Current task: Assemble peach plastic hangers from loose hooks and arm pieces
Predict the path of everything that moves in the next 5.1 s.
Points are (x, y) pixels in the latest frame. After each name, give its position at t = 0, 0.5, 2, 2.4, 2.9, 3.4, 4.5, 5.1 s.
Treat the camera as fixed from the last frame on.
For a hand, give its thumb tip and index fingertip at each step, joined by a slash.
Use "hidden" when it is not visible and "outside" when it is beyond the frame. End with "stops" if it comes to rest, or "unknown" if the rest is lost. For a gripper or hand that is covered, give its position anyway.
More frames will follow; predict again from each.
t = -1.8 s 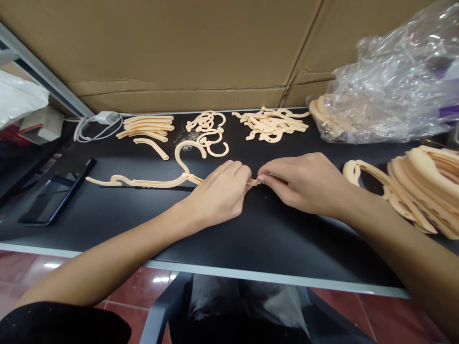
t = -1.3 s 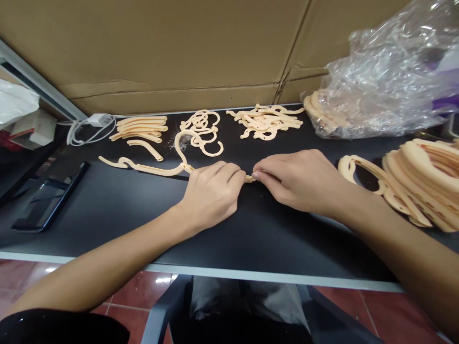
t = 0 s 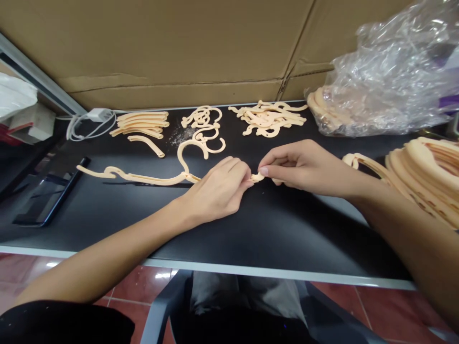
peach folding hanger: (186, 176) (183, 175) (185, 167) (185, 170) (186, 166) (197, 164) (201, 205) (200, 210)
left hand: (249, 179)/(246, 187) (246, 180)/(245, 187) (248, 183)/(243, 192) (246, 179)/(246, 186) (251, 175)/(248, 177) (246, 181)/(246, 180) (194, 211)/(190, 195) (194, 215)/(188, 217)
right hand: (259, 174)/(261, 178) (260, 163)/(263, 172) (267, 181)/(272, 191) (265, 177)/(267, 185) (270, 163)/(266, 168) (272, 172)/(269, 179) (280, 183)/(272, 188) (261, 194)/(274, 192)

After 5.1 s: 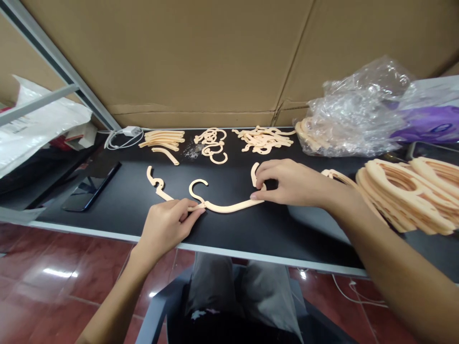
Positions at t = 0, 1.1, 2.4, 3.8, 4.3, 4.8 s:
peach folding hanger: (205, 204) (219, 200) (224, 191) (260, 186) (265, 189) (265, 195)
left hand: (200, 208)/(195, 210) (192, 201)/(174, 186) (197, 207)/(181, 187) (201, 207)/(201, 214) (201, 207)/(201, 215) (205, 208)/(200, 217)
right hand: (253, 195)/(263, 194) (259, 201)/(250, 204) (268, 197)/(256, 198) (209, 209)/(215, 211) (213, 210)/(217, 213) (211, 210)/(217, 215)

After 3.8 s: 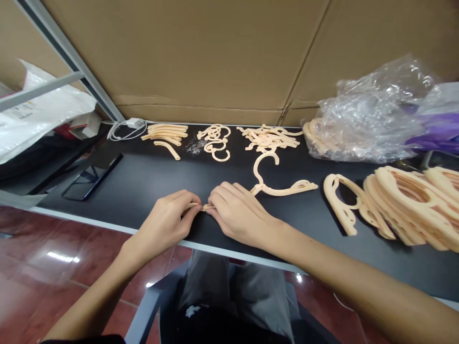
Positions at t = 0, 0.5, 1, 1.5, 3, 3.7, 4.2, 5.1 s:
peach folding hanger: (261, 186) (265, 190) (265, 196) (266, 197) (268, 195) (268, 195) stops
left hand: (198, 204)/(199, 211) (198, 204)/(198, 212) (203, 206)/(197, 214) (177, 181)/(170, 197) (190, 210)/(198, 204) (194, 212)/(198, 215) (198, 210)/(205, 212) (201, 212)/(198, 221)
right hand: (207, 206)/(213, 209) (211, 208)/(215, 212) (208, 208)/(214, 213) (209, 209)/(215, 216) (212, 209)/(216, 216) (216, 209)/(215, 217) stops

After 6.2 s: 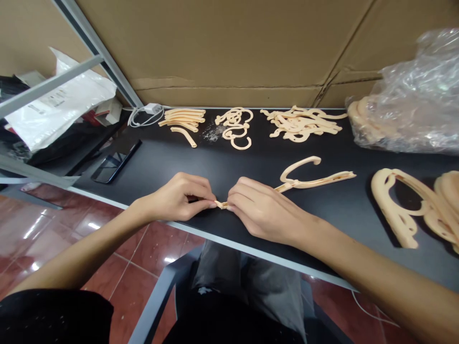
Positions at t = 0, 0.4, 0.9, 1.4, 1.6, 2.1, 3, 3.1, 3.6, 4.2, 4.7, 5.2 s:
peach folding hanger: (292, 184) (291, 183) (290, 183) (291, 183) (292, 184) (295, 187) (296, 186) (294, 187) (289, 186) (270, 172) (256, 167) (260, 162)
left hand: (216, 203)/(216, 210) (217, 203)/(217, 211) (215, 202)/(211, 211) (216, 202)/(210, 212) (215, 202)/(209, 214) (217, 201)/(209, 213) (218, 207)/(205, 219) (218, 205)/(207, 215) (210, 189)/(216, 186) (226, 197)/(231, 197) (213, 185)/(226, 174) (220, 176)/(225, 177)
right hand: (234, 204)/(232, 210) (233, 204)/(233, 213) (231, 204)/(233, 213) (230, 205)/(233, 215) (233, 204)/(233, 215) (233, 203)/(231, 215) (236, 205)/(235, 217) (235, 204)/(234, 214) (237, 197)/(225, 197) (237, 196)/(229, 204) (272, 157)/(262, 161) (278, 167)/(292, 176)

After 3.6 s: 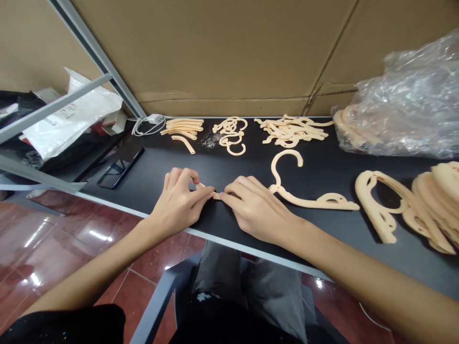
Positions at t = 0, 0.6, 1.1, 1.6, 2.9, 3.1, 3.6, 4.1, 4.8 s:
peach folding hanger: (278, 188) (261, 175) (249, 169) (242, 158) (238, 177) (238, 174) (234, 171) (235, 174) (374, 187)
left hand: (207, 192)/(212, 190) (222, 199)/(226, 199) (210, 189)/(222, 178) (216, 180)/(221, 181) (225, 175)/(240, 177) (236, 191)/(244, 177) (230, 198)/(248, 171) (228, 196)/(249, 167) (233, 195)/(247, 172)
right hand: (232, 199)/(221, 200) (231, 198)/(225, 206) (261, 162)/(254, 166) (269, 171)/(282, 180) (286, 177)/(276, 174) (280, 178)/(270, 175) (271, 188)/(260, 172) (266, 197)/(253, 164) (413, 234)/(448, 219)

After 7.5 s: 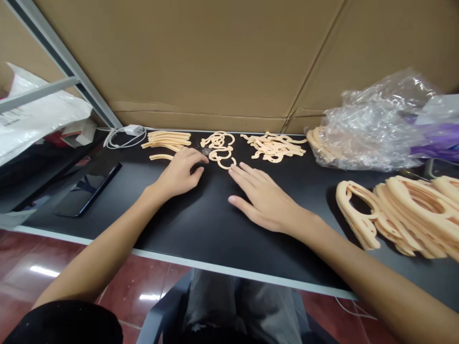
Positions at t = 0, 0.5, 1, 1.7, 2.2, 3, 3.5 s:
peach hanger hook: (227, 163) (240, 158) (233, 171) (224, 188) (226, 201) (232, 196) (223, 184)
curved peach arm piece: (162, 157) (162, 157) (162, 157) (188, 162) (230, 173) (244, 174) (253, 176)
left hand: (201, 167)/(208, 164) (224, 181)/(231, 171) (223, 180)/(231, 175) (189, 164)/(196, 163) (224, 185)/(229, 186) (226, 194)/(241, 201) (234, 200)/(237, 199)
right hand: (232, 198)/(229, 172) (225, 202)/(230, 170) (239, 184)/(234, 175) (238, 195)/(234, 200) (237, 190)/(226, 181) (245, 184)/(244, 183) (248, 179)/(247, 182)

